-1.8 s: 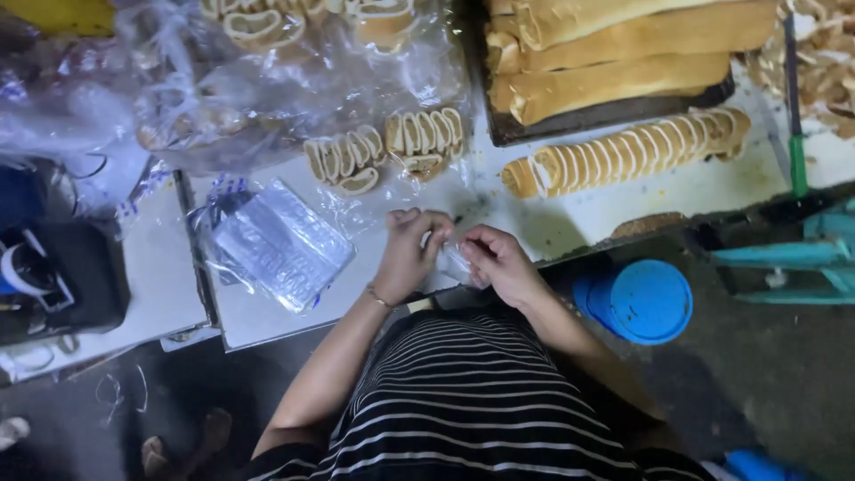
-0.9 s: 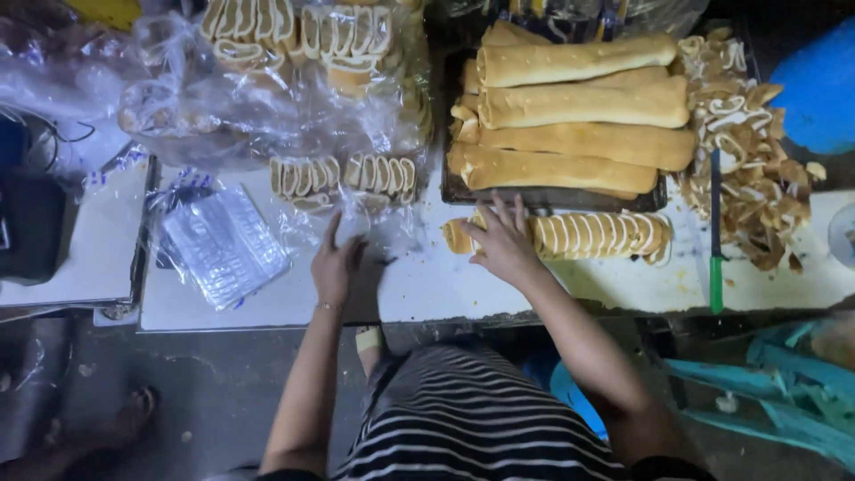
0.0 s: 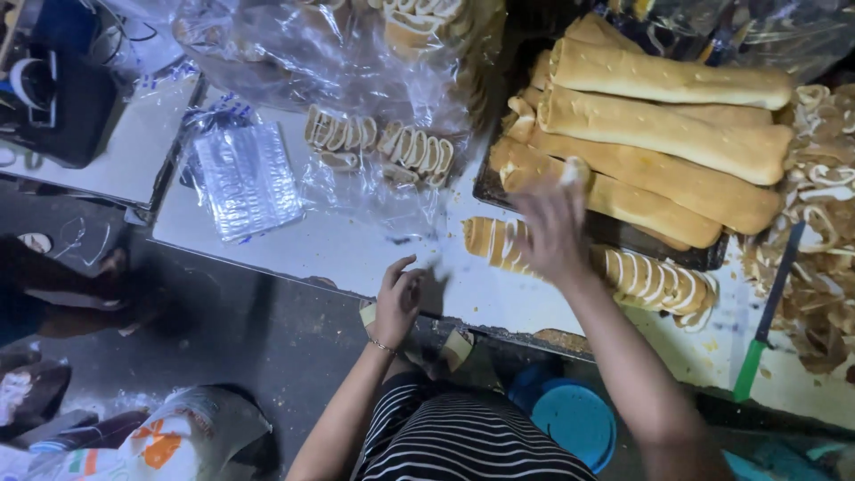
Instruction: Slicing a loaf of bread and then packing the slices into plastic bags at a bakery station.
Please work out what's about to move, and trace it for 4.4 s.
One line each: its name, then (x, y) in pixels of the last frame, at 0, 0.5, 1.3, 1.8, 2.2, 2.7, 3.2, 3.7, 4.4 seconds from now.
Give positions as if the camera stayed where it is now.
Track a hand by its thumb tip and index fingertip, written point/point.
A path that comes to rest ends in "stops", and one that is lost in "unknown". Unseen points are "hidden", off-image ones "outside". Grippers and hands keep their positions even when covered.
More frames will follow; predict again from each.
clear plastic bag: (398, 207) (398, 207) (398, 207) (398, 207) (398, 207) (398, 207) (398, 207) (398, 207) (461, 270)
row of bread slices: (532, 250) (538, 247) (504, 304) (508, 303) (510, 307) (515, 315) (498, 307) (501, 305) (507, 306)
single bread slice: (572, 174) (561, 220) stops
left hand: (416, 288)/(425, 273) (477, 301)/(454, 262) (481, 301)/(466, 285) (503, 327)/(506, 276) (501, 325)/(508, 281) (494, 323)/(502, 274) (455, 311)/(463, 297) (460, 308)/(468, 298) (452, 296)/(459, 291)
right hand: (498, 226)/(506, 193) (490, 263)/(497, 221) (494, 300)/(515, 283) (504, 304)/(523, 296) (511, 308)/(530, 300) (512, 309)/(536, 314) (511, 303)/(544, 299) (543, 308)/(563, 301) (463, 317)/(500, 282)

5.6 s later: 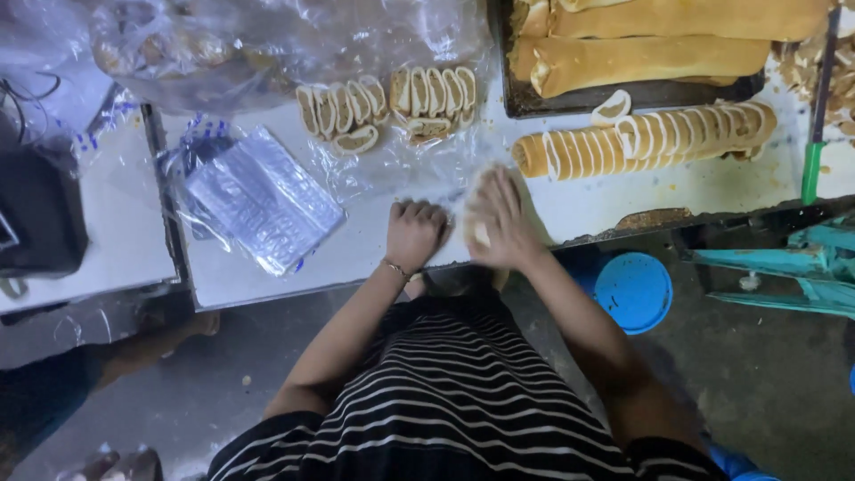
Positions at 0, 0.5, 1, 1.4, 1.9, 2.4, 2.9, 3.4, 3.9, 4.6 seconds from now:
clear plastic bag: (461, 220) (475, 202) (503, 220) (512, 209) (491, 218) (442, 210) (347, 124) (346, 114) stops
row of bread slices: (481, 214) (476, 175) (487, 201) (511, 217) (488, 224) (445, 219) (347, 105) (345, 96) stops
clear plastic bag: hidden hidden hidden hidden hidden hidden (277, 199) (402, 226) (539, 231) (454, 162)
row of bread slices: hidden hidden hidden hidden hidden hidden (589, 150) (589, 150) (589, 150) (594, 131)
left hand: (445, 220)/(439, 218) (475, 266)/(465, 267) (524, 219)/(524, 208) (485, 224)/(504, 198) (470, 236)/(477, 205) (440, 231)/(454, 203) (320, 232)/(321, 229) (391, 212)/(400, 213) (544, 174)/(504, 196) (543, 204)/(541, 219)
right hand: (464, 235)/(480, 211) (458, 208)/(475, 195) (533, 257)/(532, 251) (566, 185)/(577, 169) (543, 180)/(548, 156) (450, 240)/(451, 217) (337, 157)/(335, 164) (404, 213)/(405, 202) (604, 187)/(605, 208) (610, 150)/(584, 147)

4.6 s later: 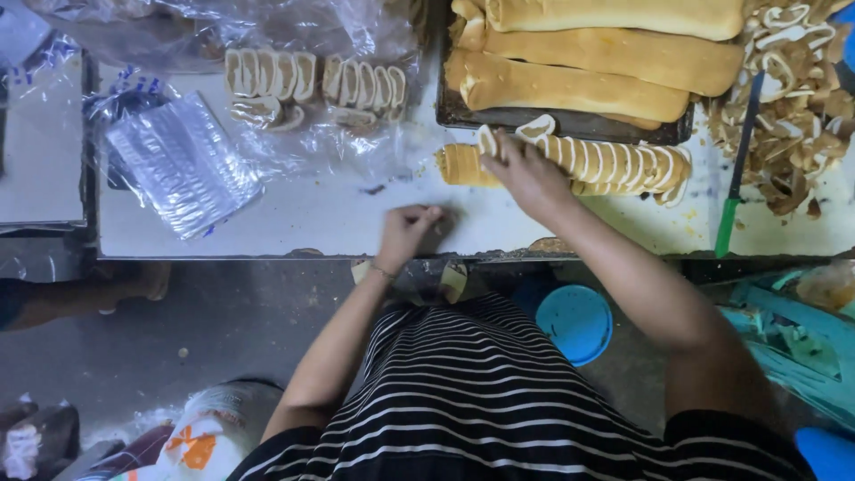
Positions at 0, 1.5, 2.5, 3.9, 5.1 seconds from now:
clear plastic bag: (367, 158) (367, 158) (414, 200) (385, 204) (371, 207)
row of bread slices: (514, 150) (494, 217) (467, 216) (400, 185) (379, 211)
left hand: (445, 207)/(444, 222) (494, 251)/(485, 187) (441, 218)/(443, 212) (356, 236)/(350, 241) (360, 218)/(374, 183)
right hand: (513, 166)/(488, 159) (507, 229)/(513, 217) (431, 233)/(459, 198) (401, 202)/(401, 194) (397, 212)/(389, 207)

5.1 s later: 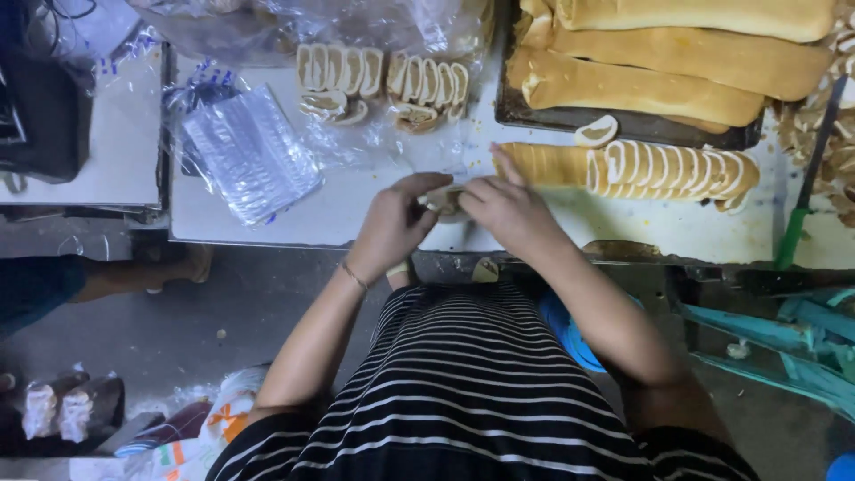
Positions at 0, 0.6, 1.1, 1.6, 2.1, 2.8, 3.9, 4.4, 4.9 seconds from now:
clear plastic bag: (445, 200) (412, 186) (422, 175) (418, 185) (425, 178) (423, 174) (410, 189) (412, 90) (416, 82)
row of bread slices: (445, 204) (415, 166) (421, 150) (418, 162) (425, 155) (423, 147) (411, 171) (415, 73) (417, 63)
clear plastic bag: hidden hidden hidden hidden hidden hidden hidden (254, 142) (340, 171)
single bread slice: (448, 198) (439, 192) (433, 188) (430, 213) (427, 205) (424, 214) hidden (396, 101) (403, 96)
left hand: (439, 211)/(454, 177) (413, 228)/(414, 213) (413, 188)/(424, 161) (409, 210)/(414, 189) (424, 195)/(427, 139) (413, 198)/(429, 165) (395, 211)/(392, 212) (289, 190)/(291, 182) (326, 174)/(323, 163)
right hand: (469, 207)/(463, 201) (416, 215)/(417, 215) (442, 184)/(446, 178) (423, 222)/(423, 208) (441, 183)/(438, 171) (436, 193)/(430, 168) (414, 211)/(416, 210) (392, 114)/(388, 112) (395, 131)/(384, 101)

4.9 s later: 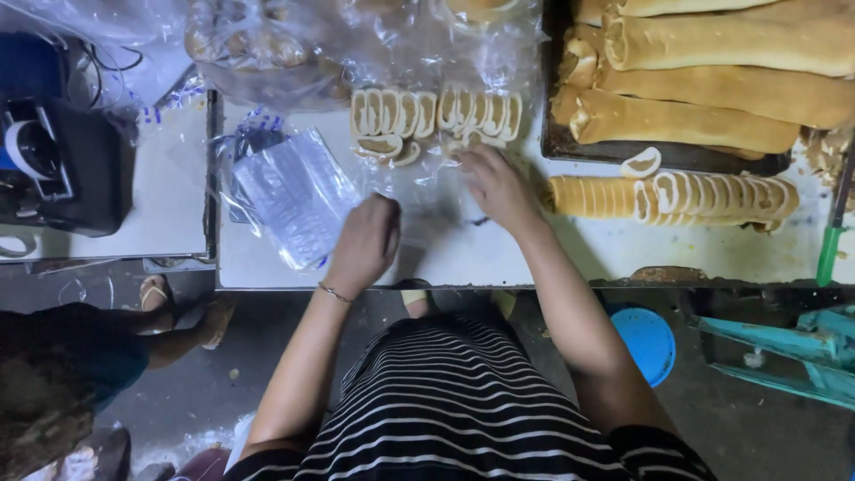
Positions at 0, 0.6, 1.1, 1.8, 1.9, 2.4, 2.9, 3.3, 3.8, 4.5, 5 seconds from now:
clear plastic bag: (407, 220) (554, 272) (611, 266) (494, 154) (483, 149) stops
row of bread slices: (593, 196) (593, 196) (593, 196) (589, 193) (585, 193) (585, 229) (573, 241) (567, 240) (565, 245) (563, 245) (557, 245)
single bread slice: (465, 144) (490, 155) stops
bread end piece: hidden hidden (608, 205) (560, 189) (554, 188) (569, 213) (583, 238) (585, 236) (604, 235) (582, 235) (634, 240)
left hand: (399, 225)/(397, 214) (562, 266)/(564, 271) (633, 320)/(619, 300) (528, 204)/(533, 194) (551, 244)/(556, 239) (575, 249)/(562, 225) (582, 258)/(576, 214) (573, 264)/(565, 214) (572, 260)/(562, 210) (567, 261)/(555, 209) (518, 268)/(523, 259)
right hand: (464, 180)/(458, 153) (563, 229)/(556, 235) (618, 269)/(645, 274) (590, 211)/(558, 195) (587, 208)/(546, 198) (575, 261)/(628, 210) (567, 251)/(588, 223) (569, 241)/(584, 224) (589, 234)/(609, 232) (562, 242)/(590, 236) (624, 250)/(635, 241)

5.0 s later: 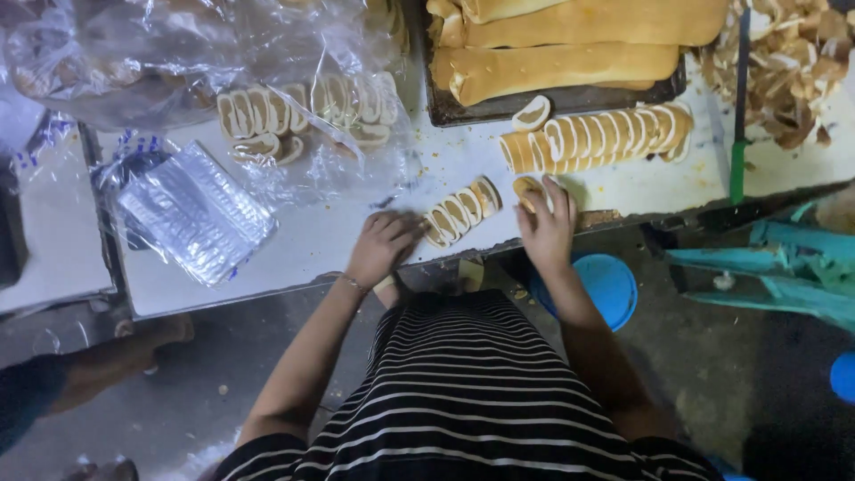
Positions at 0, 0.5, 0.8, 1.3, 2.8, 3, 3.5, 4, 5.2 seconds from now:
clear plastic bag: (351, 131) (351, 131) (358, 146) (421, 210) (461, 182) (457, 186) (398, 190) (246, 131) (258, 117)
row of bread slices: (461, 211) (459, 212) (452, 211) (447, 265) (463, 185) (458, 192) (400, 197) (234, 111) (258, 97)
single bread slice: (532, 112) (532, 112) (532, 112) (532, 112) (532, 112) (527, 107) (420, 193) (251, 142) (260, 138)
clear plastic bag: hidden hidden hidden hidden hidden hidden hidden (202, 209) (459, 87)
left hand: (422, 242)/(426, 232) (438, 236)/(440, 233) (390, 200)/(395, 194) (440, 168)/(462, 163) (417, 184)/(421, 168) (412, 187)/(434, 177) (389, 196)/(402, 173) (240, 242)/(238, 235) (450, 129)/(455, 130)
right hand: (519, 205)/(526, 194) (455, 231)/(464, 176) (434, 244)/(443, 202) (447, 308)/(437, 253) (487, 179)/(493, 157) (512, 120)/(553, 79) (420, 207)/(417, 196) (249, 161)/(247, 160) (581, 163)/(552, 131)

